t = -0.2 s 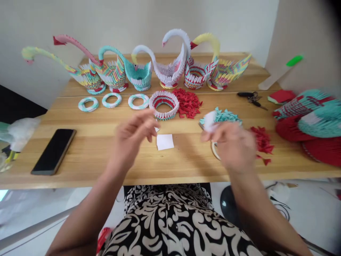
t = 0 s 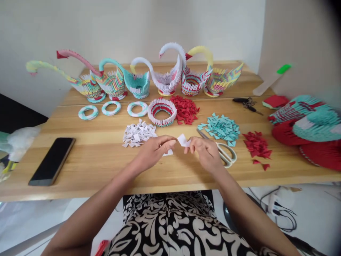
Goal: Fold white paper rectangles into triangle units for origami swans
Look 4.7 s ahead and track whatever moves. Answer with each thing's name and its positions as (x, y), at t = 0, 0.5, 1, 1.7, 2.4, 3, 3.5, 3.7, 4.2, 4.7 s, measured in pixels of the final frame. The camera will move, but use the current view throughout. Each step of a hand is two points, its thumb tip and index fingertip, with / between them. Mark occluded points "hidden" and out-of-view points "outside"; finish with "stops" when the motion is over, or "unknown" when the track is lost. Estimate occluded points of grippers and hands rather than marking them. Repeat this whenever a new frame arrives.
small white paper piece: (183, 140) (172, 129) (173, 129) (173, 138) (171, 137) (173, 121) (171, 117) (171, 118) (170, 127) (169, 124)
left hand: (175, 141)/(176, 146) (175, 131)/(173, 138) (175, 133)/(171, 138) (174, 134)/(172, 139) (175, 131)/(170, 137) (171, 119)/(170, 123) (168, 120)/(167, 124) (172, 123)/(170, 127) (168, 119)/(172, 130) (173, 123)/(168, 129)
right hand: (195, 140)/(192, 154) (182, 131)/(180, 126) (177, 135)/(174, 131) (179, 134)/(176, 136) (181, 137)/(173, 136) (171, 115)/(173, 121) (173, 120)/(171, 121) stops

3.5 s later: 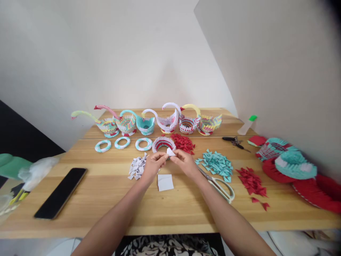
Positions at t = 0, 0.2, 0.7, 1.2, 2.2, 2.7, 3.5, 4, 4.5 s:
small white paper piece: (170, 153) (170, 154) (170, 161) (169, 159) stops

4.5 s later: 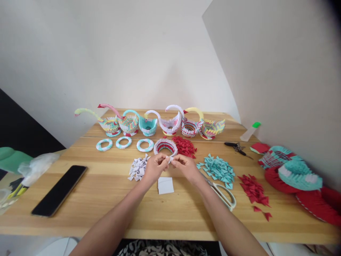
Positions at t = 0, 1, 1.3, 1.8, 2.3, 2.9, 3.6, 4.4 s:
left hand: (170, 158)/(168, 162) (171, 160)/(169, 165) (169, 156)/(166, 162) (173, 160)/(169, 165) (171, 162)/(172, 165) stops

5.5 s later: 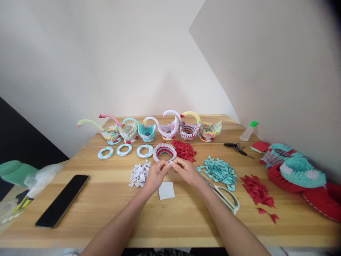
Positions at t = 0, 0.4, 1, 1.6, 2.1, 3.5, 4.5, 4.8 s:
left hand: (171, 164)/(167, 172) (171, 168)/(169, 173) (172, 171)/(170, 176) (170, 165)/(170, 170) (170, 164)/(170, 170) (168, 165)/(171, 162) (168, 164)/(170, 165) (168, 165)/(171, 166)
right hand: (172, 164)/(174, 170) (173, 164)/(174, 169) (172, 164)/(177, 172) (174, 161)/(176, 168) (173, 162)/(175, 168) (172, 162)/(170, 161) stops

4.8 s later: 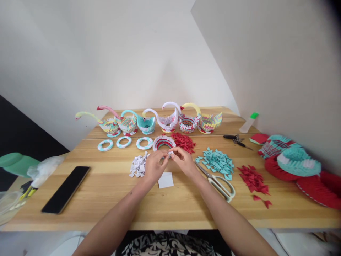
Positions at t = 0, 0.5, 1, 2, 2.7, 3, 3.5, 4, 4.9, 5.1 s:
left hand: (168, 156)/(170, 157) (169, 157)/(170, 157) (168, 157)/(171, 151) (164, 153)/(169, 152) (167, 156)/(172, 150) (168, 158)/(173, 150) (166, 154)/(170, 149) (169, 156)/(173, 153) (166, 154)/(167, 158) (167, 153)/(168, 157)

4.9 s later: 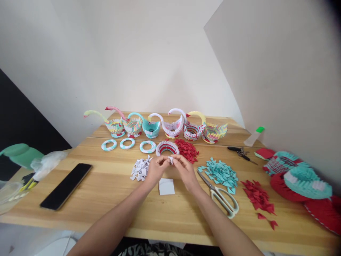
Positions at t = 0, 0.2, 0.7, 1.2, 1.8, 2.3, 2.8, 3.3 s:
left hand: (169, 160)/(170, 164) (171, 159)/(171, 163) (170, 159)/(171, 165) (174, 161)/(172, 164) (176, 164)/(174, 164) (174, 163)/(173, 165) (175, 165)/(175, 168) (173, 159)/(173, 166)
right hand: (173, 161)/(171, 158) (174, 159)/(172, 159) (174, 160)/(172, 161) (175, 160)/(172, 160) (175, 159)/(176, 162) (175, 159)/(175, 162) (177, 159)/(177, 163) (176, 159)/(175, 159)

